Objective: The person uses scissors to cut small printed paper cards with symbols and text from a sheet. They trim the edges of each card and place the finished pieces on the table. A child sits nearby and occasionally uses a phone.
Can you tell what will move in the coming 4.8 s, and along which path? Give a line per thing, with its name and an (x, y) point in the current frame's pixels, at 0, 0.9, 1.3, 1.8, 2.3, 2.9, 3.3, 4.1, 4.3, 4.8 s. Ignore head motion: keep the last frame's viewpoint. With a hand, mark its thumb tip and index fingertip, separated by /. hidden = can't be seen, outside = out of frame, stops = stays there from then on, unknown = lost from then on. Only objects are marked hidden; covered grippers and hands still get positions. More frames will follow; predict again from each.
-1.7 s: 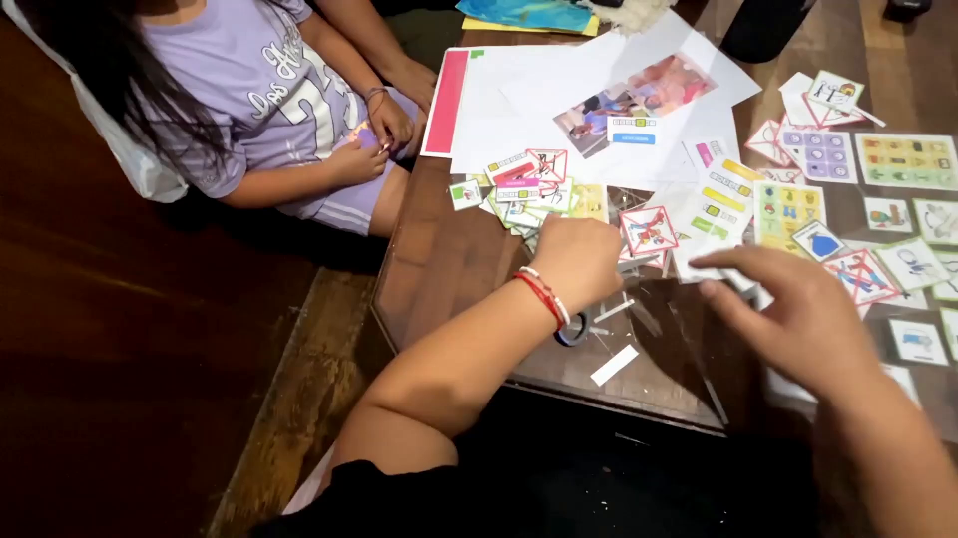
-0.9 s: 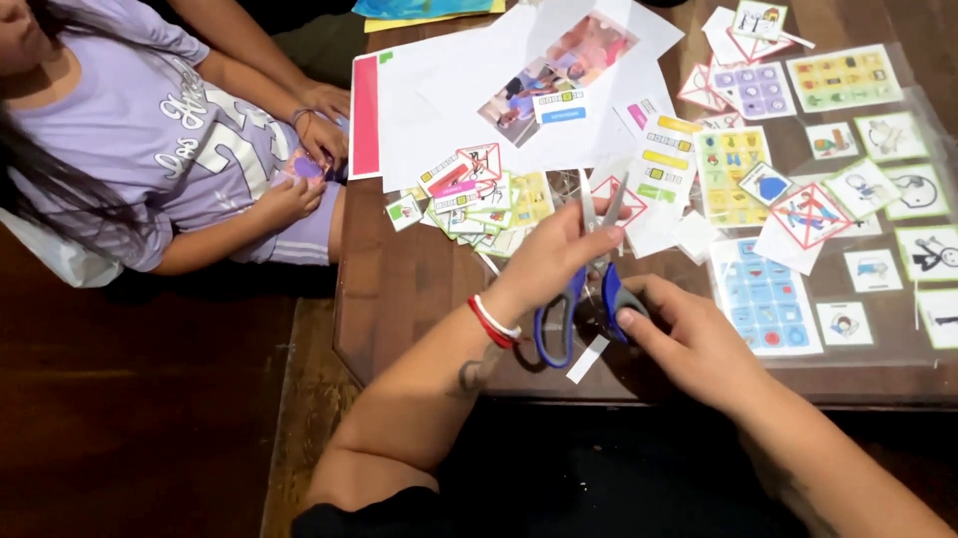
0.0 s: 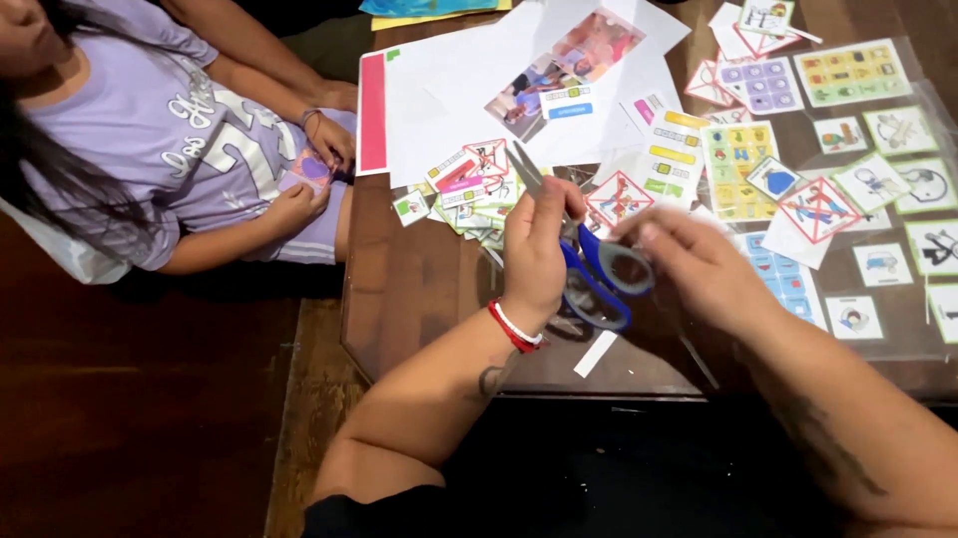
blue and gray scissors: (569, 235) (628, 243) (741, 105) (813, 79) (755, 102) (740, 132) (619, 200) stops
red-bordered card with colorful cartoons: (618, 202) (618, 202) (618, 202) (623, 199) (616, 185) (634, 226) (546, 151) (572, 175) (576, 175) (563, 169)
left hand: (548, 177)/(581, 213) (639, 212)/(639, 222) (594, 190)/(582, 168) (623, 231)/(595, 193) (606, 184)/(578, 157) (644, 236)/(641, 192) (550, 156)/(540, 142) (586, 173)/(534, 125) (589, 177)/(538, 125) (580, 172)/(534, 121)
right hand: (641, 229)/(612, 233) (626, 316)/(596, 307) (708, 147)/(677, 161) (808, 112)/(734, 129) (688, 152)/(686, 150) (666, 181)/(670, 170) (635, 249)/(585, 253) (635, 261)/(585, 248) (634, 259)/(586, 244) (629, 264)/(601, 261)

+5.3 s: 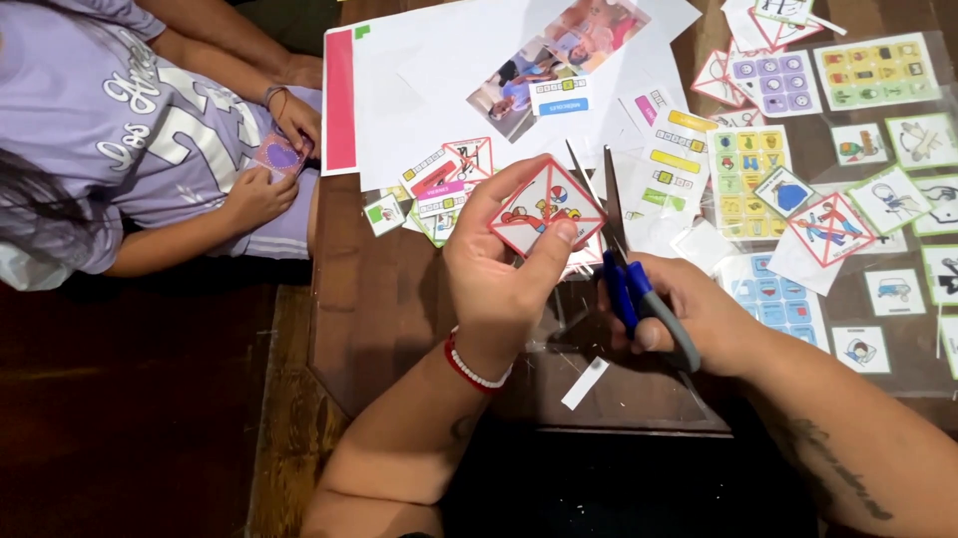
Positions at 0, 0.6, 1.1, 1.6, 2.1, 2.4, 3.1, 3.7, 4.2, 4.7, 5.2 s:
blue and gray scissors: (620, 257) (620, 262) (621, 264) (623, 265) (620, 261) (622, 259) (658, 218) (677, 204) (627, 246) stops
red-bordered card with colorful cartoons: (548, 211) (541, 215) (535, 222) (530, 227) (530, 227) (541, 229) (558, 236) (592, 241) (567, 239) stops
left hand: (569, 222)/(545, 168) (562, 225)/(540, 156) (552, 233)/(530, 172) (544, 234)/(527, 174) (547, 232)/(526, 174) (557, 234)/(544, 178) (578, 247)/(556, 188) (614, 234)/(606, 245) (588, 223)/(585, 241) stops
right hand: (645, 332)/(612, 313) (643, 341)/(636, 329) (651, 346)/(636, 329) (642, 341)/(637, 326) (629, 334)/(638, 327) (634, 335)/(642, 329) (640, 280)/(640, 289) (647, 259)/(636, 259) (629, 329)/(602, 304) (626, 329)/(610, 307) (630, 323)/(617, 300)

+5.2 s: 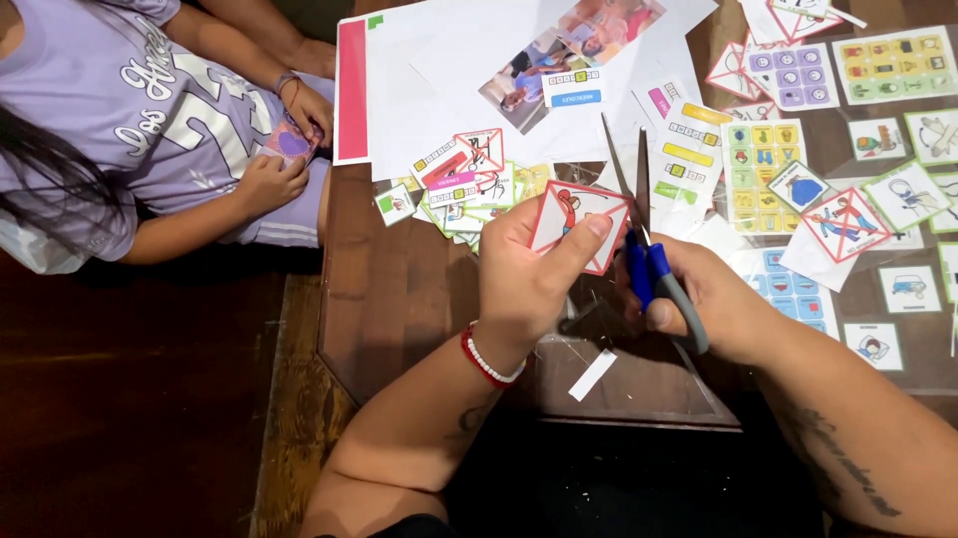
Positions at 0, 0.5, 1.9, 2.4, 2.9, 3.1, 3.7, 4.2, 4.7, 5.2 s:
blue and gray scissors: (642, 236) (641, 234) (638, 242) (638, 244) (634, 241) (635, 241) (636, 243) (636, 242) (656, 221) (656, 219)
red-bordered card with colorful cartoons: (579, 227) (578, 226) (554, 198) (552, 197) (551, 195) (550, 195) (553, 195) (556, 209) (570, 230) (587, 235)
left hand: (606, 215)/(604, 224) (611, 212)/(604, 229) (579, 206)/(566, 225) (573, 205)/(571, 217) (571, 202)/(571, 221) (569, 204)/(566, 227) (571, 203)/(573, 225) (579, 209)/(569, 232) (590, 236)/(573, 225) (604, 218)/(603, 236)
right hand: (643, 312)/(630, 291) (646, 313)/(632, 295) (656, 315)/(653, 310) (653, 314)/(654, 312) (644, 314)/(652, 314) (641, 313)/(657, 317) (638, 310)/(659, 318) (630, 308)/(661, 322) (646, 280)/(649, 284) (624, 287)/(610, 270)

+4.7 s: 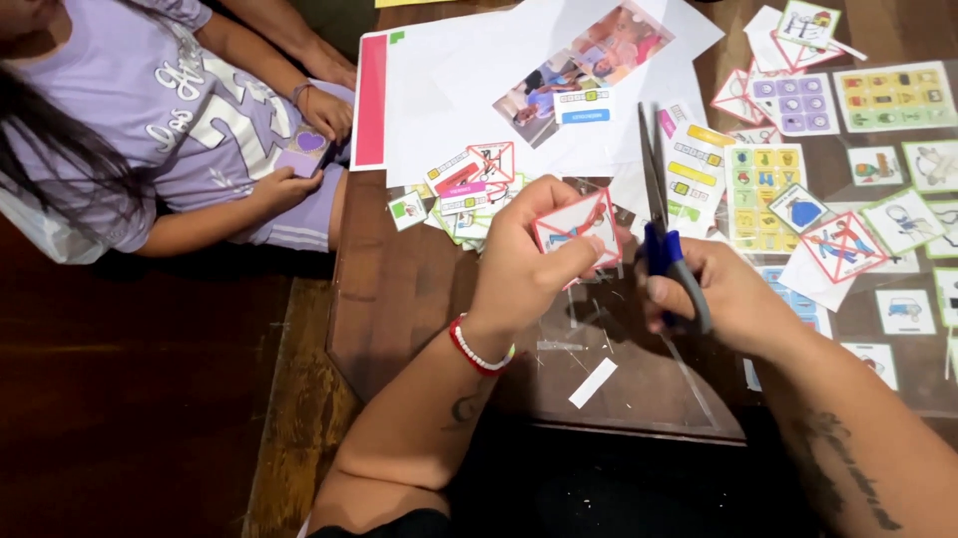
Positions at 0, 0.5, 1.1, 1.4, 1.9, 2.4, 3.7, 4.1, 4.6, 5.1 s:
blue and gray scissors: (660, 232) (660, 229) (633, 251) (634, 249) (638, 245) (725, 210) (643, 255) (643, 254) (725, 206) (654, 244)
red-bordered card with colorful cartoons: (578, 235) (594, 239) (584, 236) (583, 235) (580, 235) (622, 287) (591, 243) (592, 241) (611, 250) (574, 218)
left hand: (596, 241)/(580, 229) (611, 223)/(609, 241) (602, 212)/(596, 238) (602, 213)/(598, 236) (595, 215)/(598, 234) (632, 280)/(629, 292) (613, 233)/(611, 236) (613, 229)/(611, 233) (638, 255)/(619, 237) (615, 216)/(611, 243)
right hand: (649, 287)/(652, 292) (627, 292)/(614, 277) (625, 322)/(609, 316) (623, 322)/(615, 317) (619, 311)/(629, 313) (660, 267)/(653, 256) (619, 323)/(611, 306) (618, 319)/(618, 302) (667, 255)/(663, 253) (641, 307)/(595, 287)

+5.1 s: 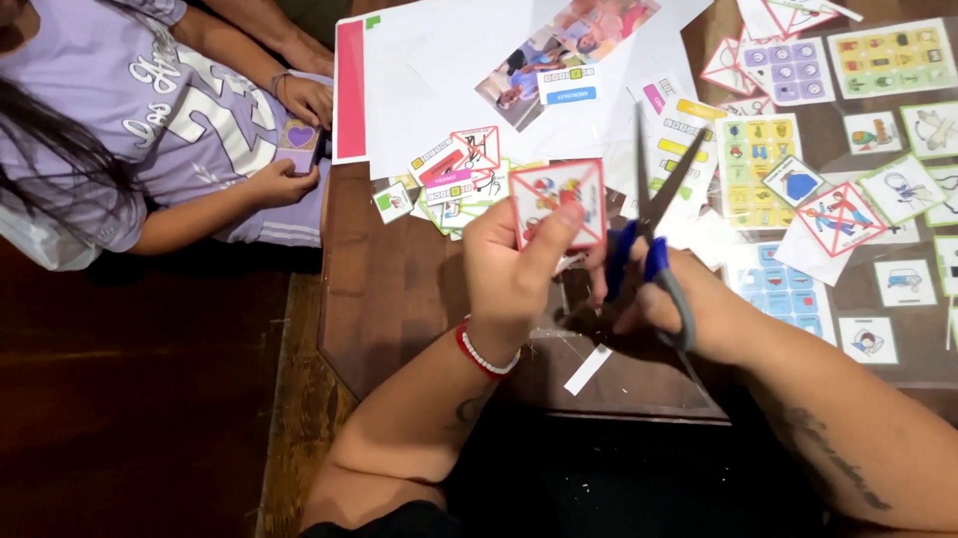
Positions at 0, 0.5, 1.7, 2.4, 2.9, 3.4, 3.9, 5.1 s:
blue and gray scissors: (645, 229) (615, 261) (618, 256) (618, 253) (680, 196) (814, 125) (875, 131) (654, 183)
red-bordered card with colorful cartoons: (558, 206) (555, 198) (553, 194) (553, 199) (583, 211) (514, 160) (470, 177) (469, 182)
left hand: (600, 203)/(599, 231) (569, 201)/(573, 214) (567, 203)/(574, 207) (571, 203)/(579, 211) (603, 214)/(605, 238) (539, 171)/(524, 134) (462, 175)/(441, 127) (591, 207)/(607, 185)
right hand: (632, 296)/(587, 275) (603, 338)/(600, 318) (594, 319)/(621, 327) (596, 311)/(634, 334) (642, 262)/(634, 263) (773, 140)/(721, 175) (853, 132)/(781, 166) (632, 234)/(639, 224)

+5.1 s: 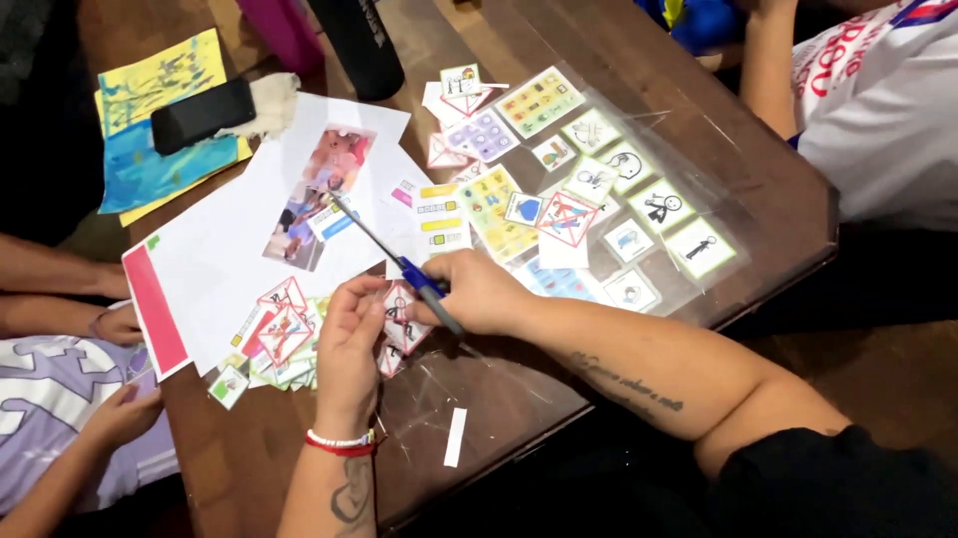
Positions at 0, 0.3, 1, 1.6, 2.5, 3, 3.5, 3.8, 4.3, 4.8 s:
blue and gray scissors: (404, 267) (426, 234) (425, 255) (385, 322) (395, 318) (398, 320) (398, 322) (403, 319) stops
red-bordered card with black stick figure: (400, 303) (407, 285) (348, 297) (307, 312) (324, 312) (293, 322) (275, 328) stops
left hand: (376, 306)/(380, 284) (375, 306)/(381, 283) (356, 302)/(359, 308) (328, 316)/(349, 326) (343, 316)/(363, 318) (314, 325)/(303, 307) (296, 335)/(255, 305) stops
right hand: (406, 314)/(418, 300) (421, 284)/(433, 274) (406, 315)/(409, 301) (380, 387)/(406, 403) (381, 387)/(407, 386) (407, 376)/(426, 370) (410, 377)/(441, 374) (416, 373)/(451, 368) (414, 371)/(460, 373) (416, 373)/(476, 374)

